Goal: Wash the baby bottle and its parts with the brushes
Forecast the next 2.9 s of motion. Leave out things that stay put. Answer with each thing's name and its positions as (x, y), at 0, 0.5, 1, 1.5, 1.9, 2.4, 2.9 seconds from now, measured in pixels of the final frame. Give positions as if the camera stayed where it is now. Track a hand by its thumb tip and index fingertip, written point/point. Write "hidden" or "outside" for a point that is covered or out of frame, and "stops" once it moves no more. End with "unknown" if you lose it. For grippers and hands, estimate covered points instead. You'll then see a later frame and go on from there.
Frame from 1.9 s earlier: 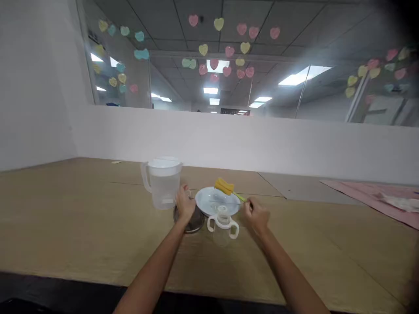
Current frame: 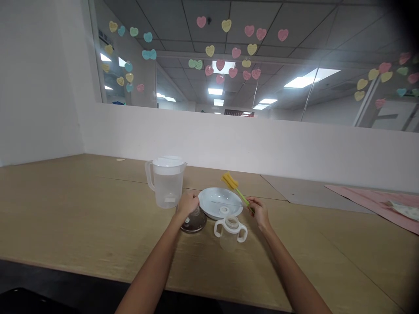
yellow sponge brush with green handle: (238, 191) (229, 193) (242, 199) (237, 205) (242, 203) (238, 199) (235, 202)
white bottle collar with nipple: (225, 210) (225, 210) (225, 210) (214, 208) (212, 201) (213, 194) (221, 201)
left hand: (196, 201)/(199, 206) (196, 200)/(195, 204) (205, 201)/(207, 204) (217, 208)/(216, 208) (217, 203)/(214, 200) (216, 198)/(210, 187) (222, 208)/(222, 196)
right hand: (250, 203)/(246, 201) (246, 201)/(245, 196) (259, 194)/(260, 198) (248, 197)/(247, 201) (261, 196)/(257, 201) (256, 196)/(254, 200) (250, 196)/(250, 201)

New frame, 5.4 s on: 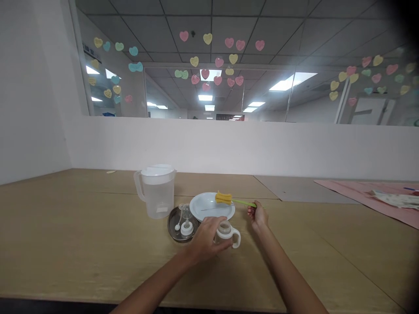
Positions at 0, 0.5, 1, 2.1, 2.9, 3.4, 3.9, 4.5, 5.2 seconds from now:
yellow sponge brush with green handle: (236, 201) (240, 190) (225, 203) hidden hidden (236, 222) stops
clear baby bottle with white handles: (225, 235) (205, 204) (194, 207) (222, 233) (219, 234) stops
bottle straw with weighted ball: (180, 219) (180, 219) (180, 219) (180, 219) (180, 213) (181, 210) (184, 191) (201, 206) (205, 206)
thin wire straw brush: (212, 208) (212, 208) (212, 208) (212, 208) (215, 209) (220, 207) (220, 205) stops
left hand: (231, 245)/(228, 221) (213, 207)/(204, 193) (204, 210)/(205, 198) (229, 243)/(225, 215) (190, 206)/(193, 200) (181, 211)/(181, 202) (183, 197)/(184, 190) (203, 206)/(208, 204) (204, 208)/(208, 203)
right hand: (253, 199)/(254, 204) (254, 193)/(252, 198) (236, 200)/(233, 203) (241, 218)/(238, 218) (234, 207)/(233, 206) (236, 204)/(236, 203) (244, 200)/(245, 199) (248, 196)/(248, 194) (249, 196)/(250, 195)

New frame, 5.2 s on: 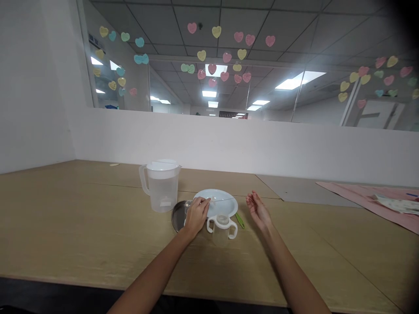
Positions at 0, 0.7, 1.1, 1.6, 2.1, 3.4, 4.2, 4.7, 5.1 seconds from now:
bottle straw with weighted ball: (209, 201) (210, 201) (210, 201) (210, 202) (210, 202) (218, 209) (218, 209) (219, 204) (215, 200)
left hand: (208, 204)/(212, 199) (209, 204)/(211, 201) (209, 204)/(211, 201) (209, 204)/(211, 202) (209, 204)/(211, 202) (217, 208)/(221, 206) (216, 207)/(221, 206) (217, 205)/(220, 205) (216, 201)/(220, 200)
right hand: (253, 194)/(254, 193) (252, 194)/(252, 193) (252, 195)/(252, 193) (252, 195)/(252, 193) (252, 194)/(252, 193) (225, 209)/(222, 204) (229, 215)/(225, 206) (227, 206)/(225, 206) (239, 203)/(236, 201)

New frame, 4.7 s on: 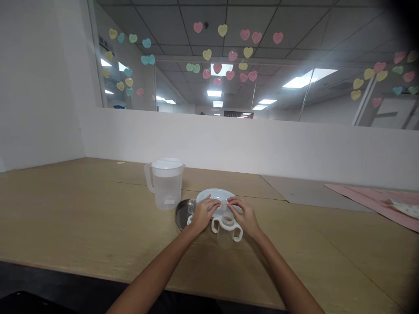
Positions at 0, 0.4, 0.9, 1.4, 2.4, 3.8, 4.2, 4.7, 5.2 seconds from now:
white bottle collar with nipple: (191, 220) (191, 220) (191, 220) (191, 220) (191, 220) (196, 221) (193, 196) (200, 192) (209, 194)
bottle straw with weighted ball: (222, 204) (218, 200) (218, 201) (211, 206) (222, 191) (220, 228) stops
left hand: (220, 205)/(223, 205) (219, 201)/(223, 200) (219, 202)/(224, 202) (208, 204)/(213, 204) (220, 190)/(224, 188) (194, 210)/(197, 210) (188, 200)/(191, 195) (198, 194)/(198, 190) (205, 196)/(207, 197)
right hand: (230, 206)/(228, 206) (242, 203)/(239, 201) (249, 204)/(248, 202) (247, 199)/(246, 199) (241, 202)/(239, 204) (241, 207)/(239, 207) (238, 206)/(236, 206) (239, 204)/(236, 203) (224, 207)/(226, 195)

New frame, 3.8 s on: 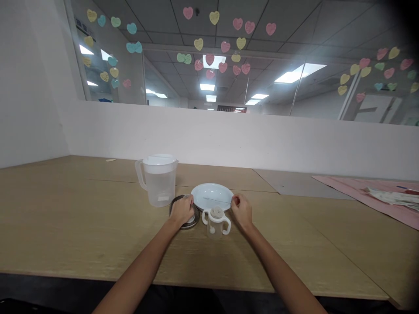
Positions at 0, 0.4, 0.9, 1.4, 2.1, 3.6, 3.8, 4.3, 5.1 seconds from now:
white bottle collar with nipple: (191, 216) (187, 192) (193, 188) (203, 190) (222, 201) (215, 207) stops
thin wire straw brush: (219, 201) (219, 200) (219, 200) (224, 201) hidden hidden hidden (210, 198) (210, 198)
left hand: (189, 206)/(192, 205) (182, 196)/(185, 191) (192, 190)/(192, 186) (200, 191)/(201, 192) (206, 193)/(210, 190) (217, 224)/(219, 216) (218, 225)/(216, 216) (216, 223)/(210, 207) (217, 224)/(212, 206)
right hand: (235, 200)/(233, 200) (232, 199)/(230, 200) (233, 198)/(230, 197) (218, 201)/(220, 190) (219, 203)/(221, 194) (223, 208)/(215, 203) (223, 210)/(217, 204) (227, 215)/(222, 210) (231, 213)/(228, 217)

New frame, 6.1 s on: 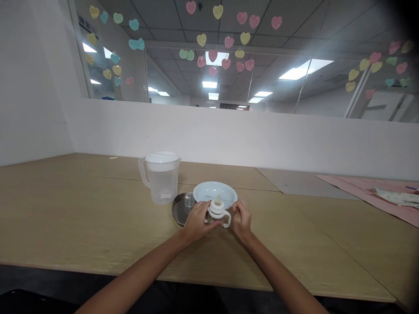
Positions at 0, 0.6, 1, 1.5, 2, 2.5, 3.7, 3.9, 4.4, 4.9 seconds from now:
left hand: (220, 222)/(216, 204) (221, 223)/(215, 204) (221, 222)/(216, 204) (220, 221)/(216, 202) (219, 222)/(213, 203) (219, 221)/(212, 204) (219, 222)/(213, 205) (219, 222)/(213, 205) (198, 200)/(197, 192) (189, 201)/(192, 195)
right hand: (237, 210)/(236, 214) (236, 210)/(235, 213) (230, 209)/(226, 202) (221, 211)/(221, 203) (226, 211)/(226, 206) (226, 207)/(224, 201) (215, 210)/(224, 205) (216, 210)/(224, 203) (248, 203)/(244, 204) (241, 196)/(241, 194)

